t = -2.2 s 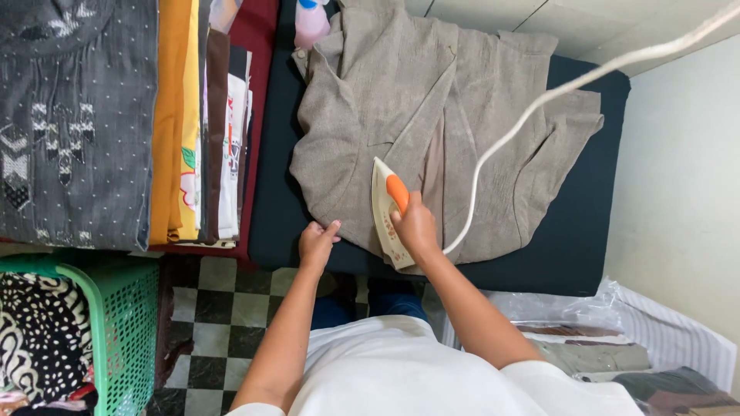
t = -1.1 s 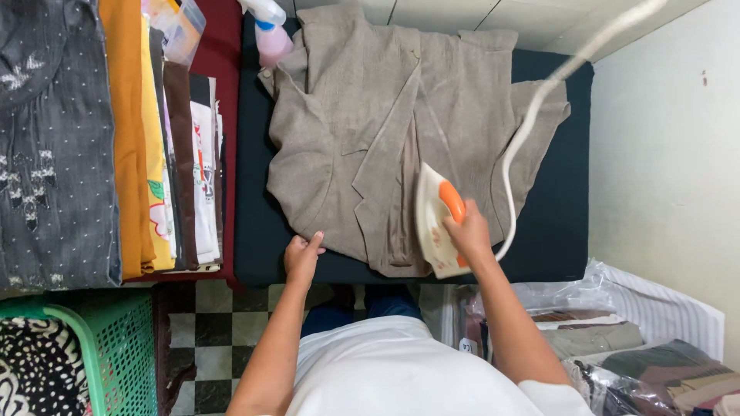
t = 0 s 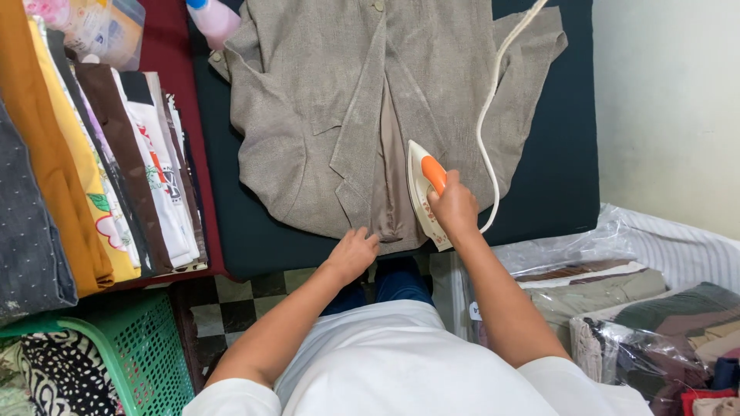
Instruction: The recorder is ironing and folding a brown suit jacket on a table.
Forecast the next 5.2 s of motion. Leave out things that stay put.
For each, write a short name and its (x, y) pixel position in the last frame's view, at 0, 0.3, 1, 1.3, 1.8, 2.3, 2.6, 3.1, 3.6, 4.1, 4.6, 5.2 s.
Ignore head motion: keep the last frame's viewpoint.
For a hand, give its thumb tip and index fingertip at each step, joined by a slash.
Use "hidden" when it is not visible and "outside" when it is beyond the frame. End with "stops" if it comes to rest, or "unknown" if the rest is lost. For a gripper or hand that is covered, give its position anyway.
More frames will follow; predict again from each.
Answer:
white and orange iron: (429, 193) (429, 194) (406, 218) (368, 238) (365, 232) (363, 230) (363, 238) (432, 212) (428, 209) (526, 224) (565, 137) (618, 82)
brown suit jacket: (382, 110) (379, 110) (379, 110) (383, 109) (384, 110) (385, 115) (387, 112) (377, 114) (377, 114) (377, 114) (379, 126) (390, 130)
left hand: (367, 257)/(369, 254) (366, 263)/(376, 244) (326, 243)/(321, 235) (312, 221)/(309, 229) (317, 224)/(308, 223) (317, 226)/(306, 224) (317, 227)/(308, 228) (384, 245)/(375, 213) (383, 244)/(376, 213) (345, 235)/(333, 228) (314, 224)/(313, 226) (312, 200)/(319, 190)
right hand: (432, 191)/(448, 182) (432, 192)/(449, 182) (415, 220)/(427, 207) (369, 244)/(383, 234) (368, 236)/(382, 226) (365, 232)/(378, 221) (371, 241)/(384, 230) (436, 211)/(451, 202) (434, 208)/(449, 203) (529, 218)/(537, 211) (569, 131)/(579, 125) (492, 227)/(471, 191)

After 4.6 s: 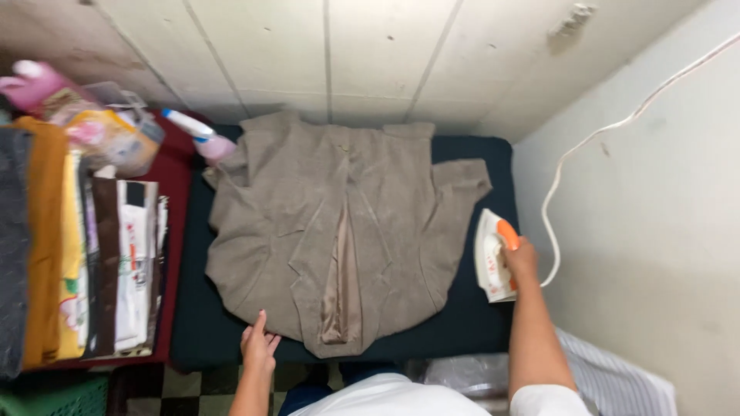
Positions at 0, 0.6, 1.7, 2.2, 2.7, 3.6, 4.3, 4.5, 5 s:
white and orange iron: (496, 254) (532, 218) stops
brown suit jacket: (341, 225) (347, 231) (479, 95) (550, 230) (445, 180) (381, 262) (381, 262) (381, 262) (366, 257)
pink spray bottle: (210, 143) (210, 143) (210, 143) (210, 143) (215, 144) (223, 144) (219, 116) (220, 116) (226, 107)
left hand: (264, 312)/(265, 313) (257, 292)/(270, 281) outside outside outside (236, 162)/(210, 144) (240, 127)/(213, 111) (245, 135)/(212, 110) (249, 177)/(225, 162)
right hand: (502, 248)/(511, 244) (425, 333)/(407, 296) outside unknown

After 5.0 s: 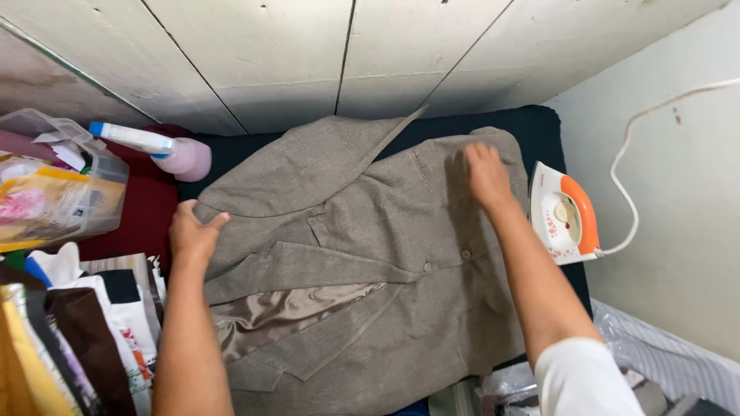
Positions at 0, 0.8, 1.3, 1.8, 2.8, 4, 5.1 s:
brown suit jacket: (376, 266) (391, 266) (355, 278) (355, 278) (372, 280) (376, 288) (369, 272)
pink spray bottle: (173, 155) (173, 155) (153, 170) (411, 395) (481, 308) (323, 275) (144, 176)
left hand: (228, 217)/(193, 202) (206, 177)/(149, 167) (176, 183)/(128, 173) outside (253, 408)/(243, 402) (255, 414)/(255, 399) (298, 401)/(282, 389)
right hand: (478, 166)/(463, 149) (467, 140)/(458, 122) (341, 260)/(333, 223) (399, 411)/(397, 383) (471, 289)/(487, 276) (299, 289)/(312, 263) (274, 184)/(271, 156)

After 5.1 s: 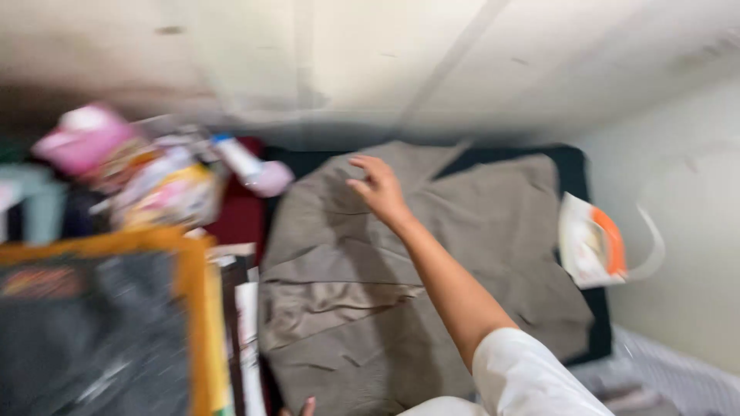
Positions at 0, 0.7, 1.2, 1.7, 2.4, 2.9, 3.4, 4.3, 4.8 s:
white and orange iron: (592, 243) (579, 261) (597, 309) stops
brown suit jacket: (416, 283) (416, 283) (416, 283) (400, 277) (418, 271) (421, 267) (425, 270) (424, 254) (414, 250)
right hand: (356, 185)/(358, 161) (601, 266)/(612, 243) (582, 292)/(584, 280) (523, 263)/(531, 259) (545, 211)/(548, 193) (526, 172)/(527, 164) (526, 171)/(525, 165) (541, 168)/(545, 161) (542, 254)/(542, 250)

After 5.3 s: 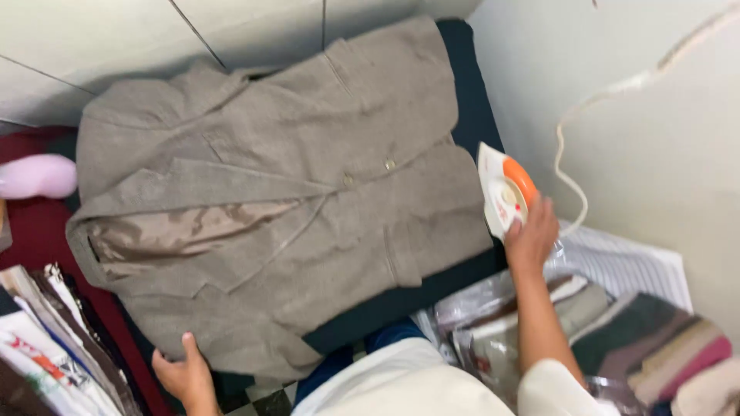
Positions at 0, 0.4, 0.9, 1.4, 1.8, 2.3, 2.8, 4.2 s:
white and orange iron: (508, 192) (518, 192) (518, 192) (509, 201) (512, 192) (519, 192) (520, 177) (511, 185)
brown suit jacket: (295, 196) (300, 203) (309, 207) (296, 216) stops
left hand: (188, 335)/(156, 353) (183, 344)/(176, 341) (181, 351)/(177, 344) (216, 344)/(180, 338) (241, 325)/(202, 314) (242, 325)/(206, 315) (178, 366)/(172, 358) (176, 359)/(174, 350)
right hand: (517, 222)/(536, 195) (493, 242)/(504, 236) (483, 243)/(489, 241) (535, 214)/(542, 207) (519, 185)/(530, 177) (518, 186)/(531, 175) (513, 188)/(545, 164) (508, 188)/(533, 169)

